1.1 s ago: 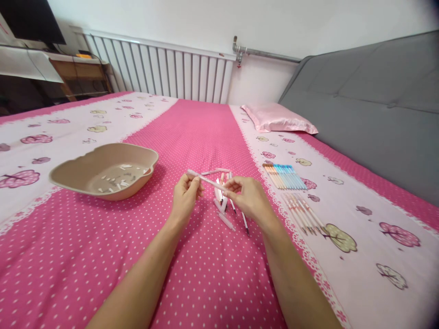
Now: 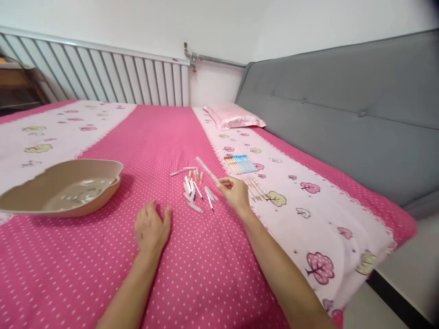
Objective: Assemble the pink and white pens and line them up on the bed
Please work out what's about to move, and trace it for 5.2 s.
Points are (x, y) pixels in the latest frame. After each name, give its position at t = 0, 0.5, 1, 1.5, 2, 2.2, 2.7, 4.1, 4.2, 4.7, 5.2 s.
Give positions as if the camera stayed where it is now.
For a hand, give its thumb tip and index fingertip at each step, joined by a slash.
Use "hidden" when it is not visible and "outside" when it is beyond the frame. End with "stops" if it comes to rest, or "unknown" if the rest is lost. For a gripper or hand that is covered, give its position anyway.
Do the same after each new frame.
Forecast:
pink and white pen: (209, 172) (269, 178) (265, 184) stops
left hand: (166, 207)/(155, 200) (173, 215)/(161, 206) stops
right hand: (218, 184)/(218, 182) (278, 190)/(277, 188) (273, 192)/(272, 190) (272, 191)/(271, 191) (271, 190)/(269, 191) (271, 189)/(269, 191) (273, 189)/(270, 195) (273, 198)/(271, 200) (273, 198)/(271, 199) (273, 195)/(272, 198) (273, 193)/(270, 194)

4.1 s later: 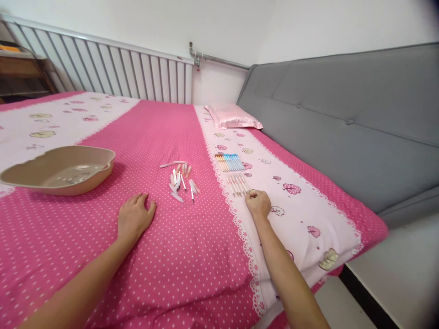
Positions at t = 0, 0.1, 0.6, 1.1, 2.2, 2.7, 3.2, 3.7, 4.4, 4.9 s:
left hand: (153, 201)/(146, 195) (153, 201)/(146, 195) (153, 201)/(146, 195) (154, 201)/(146, 195) (153, 201)/(146, 195) (153, 201)/(146, 195) (151, 203)/(145, 196) (150, 205)/(144, 197) (148, 169)/(148, 169) (153, 175)/(155, 176)
right hand: (251, 196)/(249, 197) (251, 196)/(249, 197) (251, 193)/(250, 195) (252, 192)/(251, 192) (251, 192)/(250, 192) (253, 191)/(253, 191) (254, 179)/(255, 179) (184, 136)/(187, 138) (193, 169)/(190, 165) (185, 171)/(183, 168)

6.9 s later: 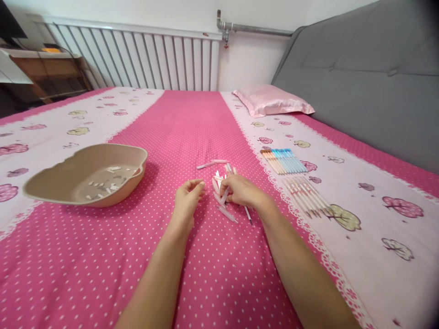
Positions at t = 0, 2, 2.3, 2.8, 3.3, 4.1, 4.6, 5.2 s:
translucent pink pen grip section: (225, 195) (201, 179) (200, 180) (200, 180) (200, 180) (200, 180) (208, 180) (213, 185)
white pen refill: hidden hidden hidden hidden hidden (230, 183) (229, 168) (229, 152)
short peach-pink pen part: hidden hidden (222, 180) (223, 181) (237, 168) (242, 172) stops
right hand: (230, 198)/(223, 198) (207, 186)/(204, 181) (227, 176)/(225, 174) (230, 184)/(230, 183) (239, 173)/(241, 172) (232, 187)/(236, 186) (229, 170)/(231, 176) (226, 151)/(228, 156)

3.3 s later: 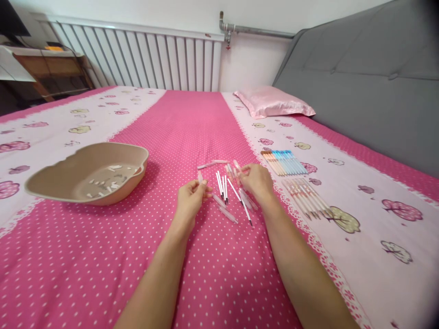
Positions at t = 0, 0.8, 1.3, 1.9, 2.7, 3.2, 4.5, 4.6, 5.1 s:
translucent pink pen grip section: (201, 180) (201, 180) (209, 180) (213, 185) (214, 183) (213, 182) (208, 181) stops
white pen refill: hidden (231, 183) (230, 169) (230, 152) (221, 160) (212, 170) (205, 168) stops
left hand: (211, 180)/(210, 184) (212, 180)/(211, 185) (218, 183)/(216, 183) (222, 186)/(222, 186) (223, 186)/(224, 184) (222, 184)/(224, 186) (217, 181)/(215, 178) stops
right hand: (240, 174)/(241, 173) (232, 187)/(237, 187) (229, 170)/(232, 176) (228, 151)/(229, 156) (219, 164)/(219, 155) (218, 168)/(207, 155) (252, 177)/(247, 172) (250, 177)/(246, 172) (247, 181)/(247, 179)

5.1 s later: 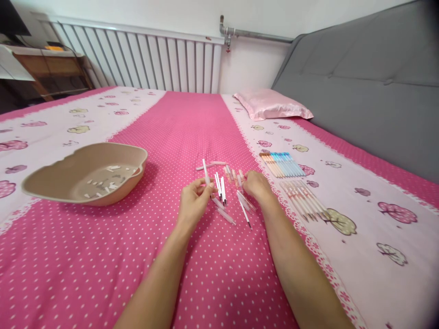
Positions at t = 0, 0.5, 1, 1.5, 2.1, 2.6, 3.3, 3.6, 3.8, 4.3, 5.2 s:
translucent pink pen grip section: (207, 182) (203, 181) (202, 181) (202, 181) (203, 181) (202, 181) (203, 181) (203, 181) (203, 181) (204, 181) (222, 191)
white pen refill: (205, 169) (201, 169) (199, 169) (199, 169) (200, 169) (200, 169) (200, 169) (200, 169) (200, 169) (202, 170) (225, 178)
translucent pink pen barrel: hidden hidden hidden hidden hidden hidden hidden hidden hidden (225, 176) (237, 148)
left hand: (217, 183)/(215, 180) (212, 181)/(211, 179) (209, 181)/(209, 180) (209, 181)/(209, 180) (210, 181)/(210, 180) (209, 182)/(209, 180) (210, 182)/(209, 180) (210, 182)/(210, 181) (210, 182)/(210, 181) (212, 182)/(211, 181) (231, 195)/(230, 195)
right hand: (246, 182)/(245, 181) (246, 182)/(245, 180) (246, 198)/(250, 192) (246, 184)/(242, 182) (239, 201)/(244, 195) (243, 182)/(238, 183) (229, 178)/(226, 171) (228, 179)/(224, 173) (229, 180)/(223, 180) (232, 178)/(230, 177) (232, 154)/(233, 150)

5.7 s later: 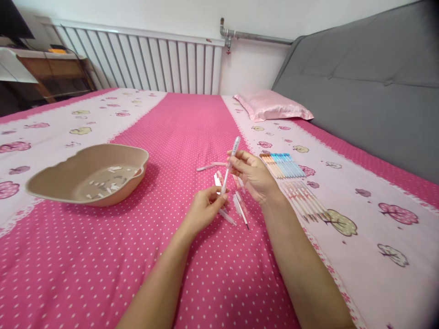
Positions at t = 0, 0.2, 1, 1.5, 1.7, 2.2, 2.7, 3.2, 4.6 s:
translucent pink pen barrel: (234, 152) (233, 152) (224, 162) stops
right hand: (230, 158)/(229, 154) (229, 159)/(228, 155) (220, 169)/(219, 165) (220, 170)/(219, 166) (220, 170)/(220, 168) (218, 174)/(219, 167) (217, 176)/(224, 170) (217, 171)/(218, 169) (215, 175)/(218, 169)

